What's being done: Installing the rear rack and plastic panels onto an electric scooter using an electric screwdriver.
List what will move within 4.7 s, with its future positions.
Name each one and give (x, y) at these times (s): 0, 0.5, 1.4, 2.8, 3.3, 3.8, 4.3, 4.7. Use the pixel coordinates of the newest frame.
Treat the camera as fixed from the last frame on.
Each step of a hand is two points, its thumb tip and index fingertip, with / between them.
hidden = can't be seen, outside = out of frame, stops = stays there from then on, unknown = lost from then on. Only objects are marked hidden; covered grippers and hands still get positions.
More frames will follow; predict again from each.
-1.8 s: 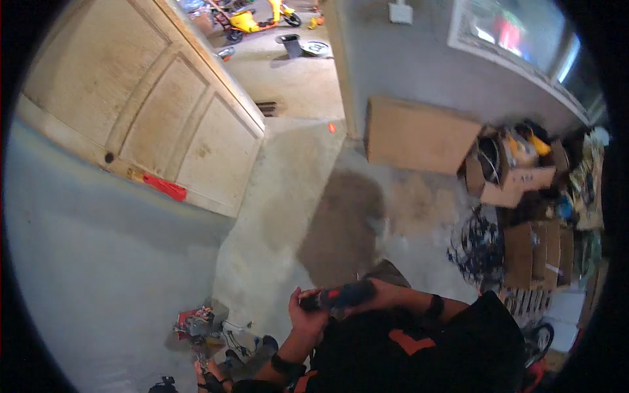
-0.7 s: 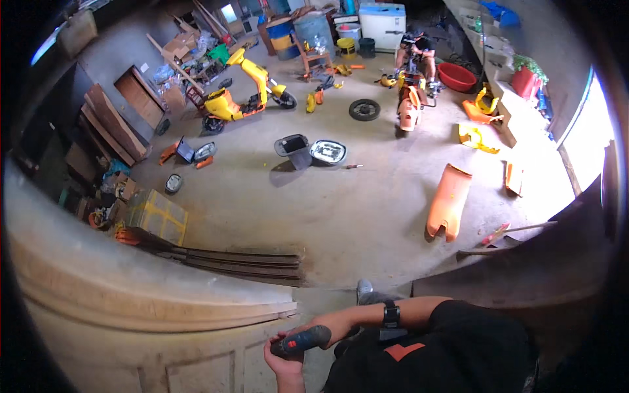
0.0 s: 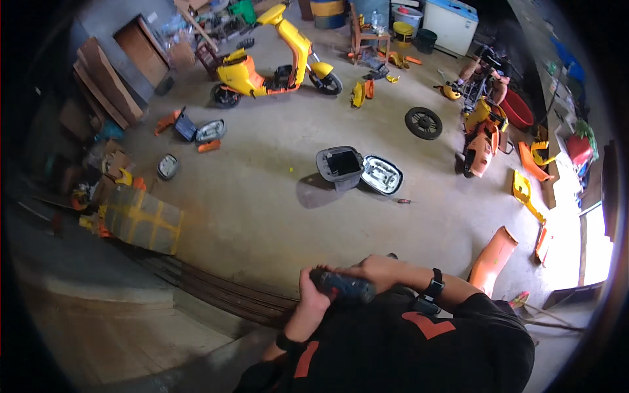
cordless electric screwdriver: (342, 286) (289, 135) (276, 89) (268, 78) stops
left hand: (308, 265)/(319, 267) (238, 188)/(241, 189) (181, 126)/(183, 130) (232, 66)/(230, 70) stops
right hand: (358, 295)/(329, 265) (298, 139)/(290, 130) (272, 91)/(274, 94) (263, 80)/(265, 82) stops

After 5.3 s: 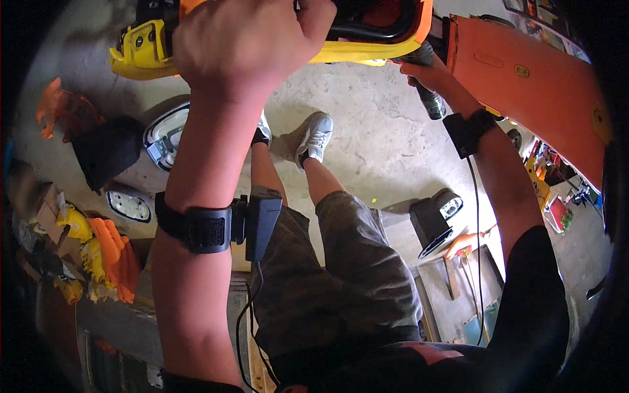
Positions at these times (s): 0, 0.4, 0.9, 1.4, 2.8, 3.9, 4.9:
cordless electric screwdriver: (425, 79) (417, 98) (449, 246) (176, 204) (29, 214) hidden hidden
left hand: outside outside/(278, 14) (304, 100)/(304, 71) (143, 277)/(142, 272) unknown
right hand: (399, 68)/(399, 62) (400, 95)/(401, 83) (438, 252)/(442, 228) (201, 280)/(146, 146) (21, 165)/(32, 170) unknown

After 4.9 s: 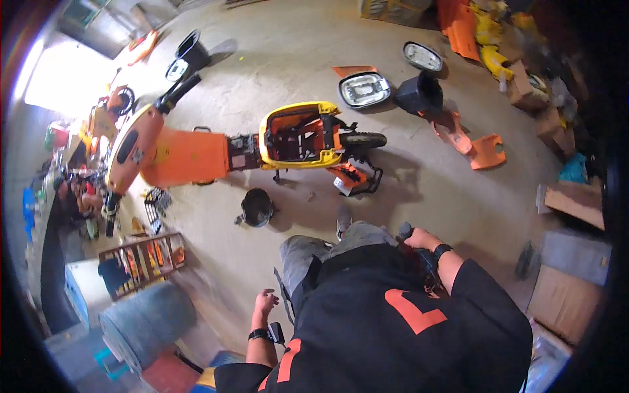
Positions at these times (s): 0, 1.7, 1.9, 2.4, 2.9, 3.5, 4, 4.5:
cordless electric screwdriver: (407, 234) (405, 291) (416, 242) (364, 170) (350, 157) stops
left hand: (271, 294)/(274, 290) (321, 168)/(315, 152) (323, 169)/(317, 151) (327, 171)/(322, 152) (328, 170)/(321, 149) (329, 170)/(323, 149) (329, 169)/(323, 148) (311, 131)/(312, 121)
right hand: (406, 243)/(411, 239) (395, 299)/(401, 290) (413, 250)/(421, 243) (358, 177)/(359, 178) (346, 154)/(346, 158) (343, 159)/(344, 158) stops

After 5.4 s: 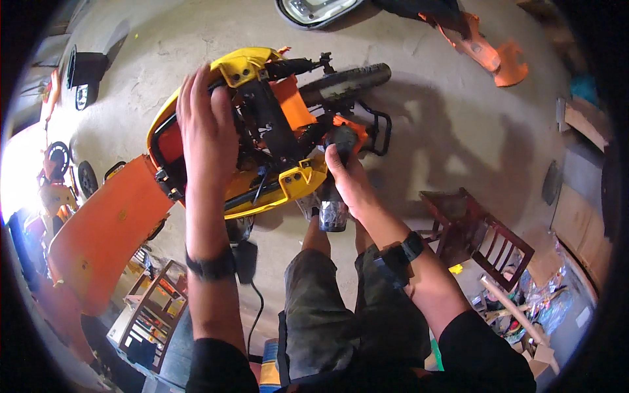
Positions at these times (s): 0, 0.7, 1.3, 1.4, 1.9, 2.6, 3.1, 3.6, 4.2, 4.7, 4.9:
cordless electric screwdriver: (340, 149) (439, 223) (462, 246) (462, 243) (464, 232) (464, 232) (464, 232) (464, 232) hidden hidden hidden
black tubular rear rack: (376, 130) (376, 130) (376, 130) (376, 130) (376, 130) (376, 130) (376, 130) (376, 130) (373, 139) (471, 138) (490, 93)
orange tail panel with green license plate: (354, 132) (354, 132) (354, 132) (354, 132) (354, 132) (348, 160) (350, 166) (335, 165) (337, 161) (367, 159) (363, 134)
left hand: (225, 92)/(211, 70) (263, 178)/(253, 171) (217, 175)/(205, 167) (216, 176)/(208, 166) (239, 179)/(222, 171) (279, 180)/(259, 182) (338, 200)/(329, 198) (347, 164)/(338, 159) (340, 191)/(339, 181) (381, 205)/(364, 185) (383, 179)/(361, 161)
right hand: (329, 147)/(326, 144) (430, 231)/(447, 210) (452, 246)/(470, 247) (452, 242)/(466, 242) (453, 217)/(462, 210) (368, 164)/(365, 166) (368, 182)/(370, 178) (346, 197)/(346, 189) (391, 135)/(386, 143) (496, 163)/(493, 183) (531, 164)/(526, 187)

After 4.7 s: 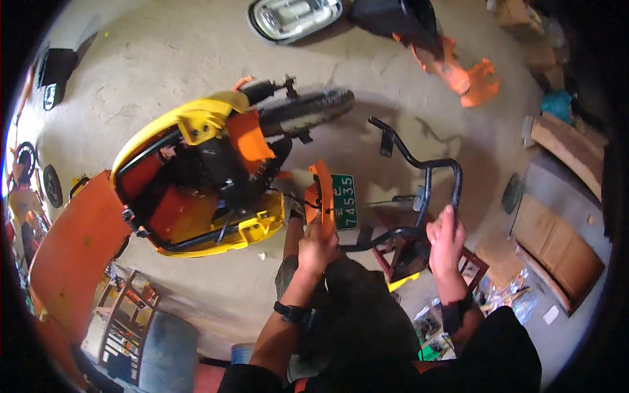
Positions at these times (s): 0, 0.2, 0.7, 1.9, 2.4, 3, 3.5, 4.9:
black tubular rear rack: (425, 195) (447, 187) (430, 116) (391, 78) (360, 104) (361, 92) (356, 122) (302, 112)
orange tail panel with green license plate: (322, 198) (318, 182) (314, 156) (280, 102) (294, 100) (285, 107) (257, 135) (225, 130)
left hand: (335, 233)/(319, 214) (338, 214)/(317, 196) (336, 206)/(313, 198) (316, 154)/(305, 156) (331, 152)/(317, 140) (312, 173)/(305, 169) (317, 192)/(309, 184) (295, 189)/(287, 183)
right hand: (449, 207)/(445, 224) (480, 227)/(471, 245) (501, 169)/(492, 189) (437, 123)/(434, 141) (375, 119)/(377, 135) (386, 113)/(387, 121) (422, 134)/(412, 132) (382, 96)/(385, 71)

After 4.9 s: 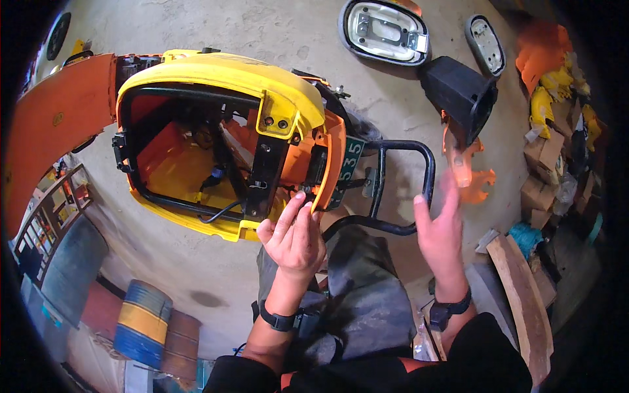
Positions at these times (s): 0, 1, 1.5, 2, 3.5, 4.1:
black tubular rear rack: (381, 185) (381, 185) (380, 197) (428, 200) (339, 212) (327, 207)
orange tail panel with green license plate: (324, 162) (307, 173) (323, 175) (343, 165) (309, 214) (309, 214)
left hand: (309, 213)/(307, 205) (322, 221)/(316, 210) (324, 224)/(321, 214) (326, 211)/(322, 203) (264, 205)/(270, 210) (250, 204)/(256, 207)
right hand: (427, 191)/(442, 172) (331, 189)/(334, 160) (424, 193)/(417, 199) (458, 224)/(447, 244) (389, 208)/(375, 233) (354, 212)/(348, 233)

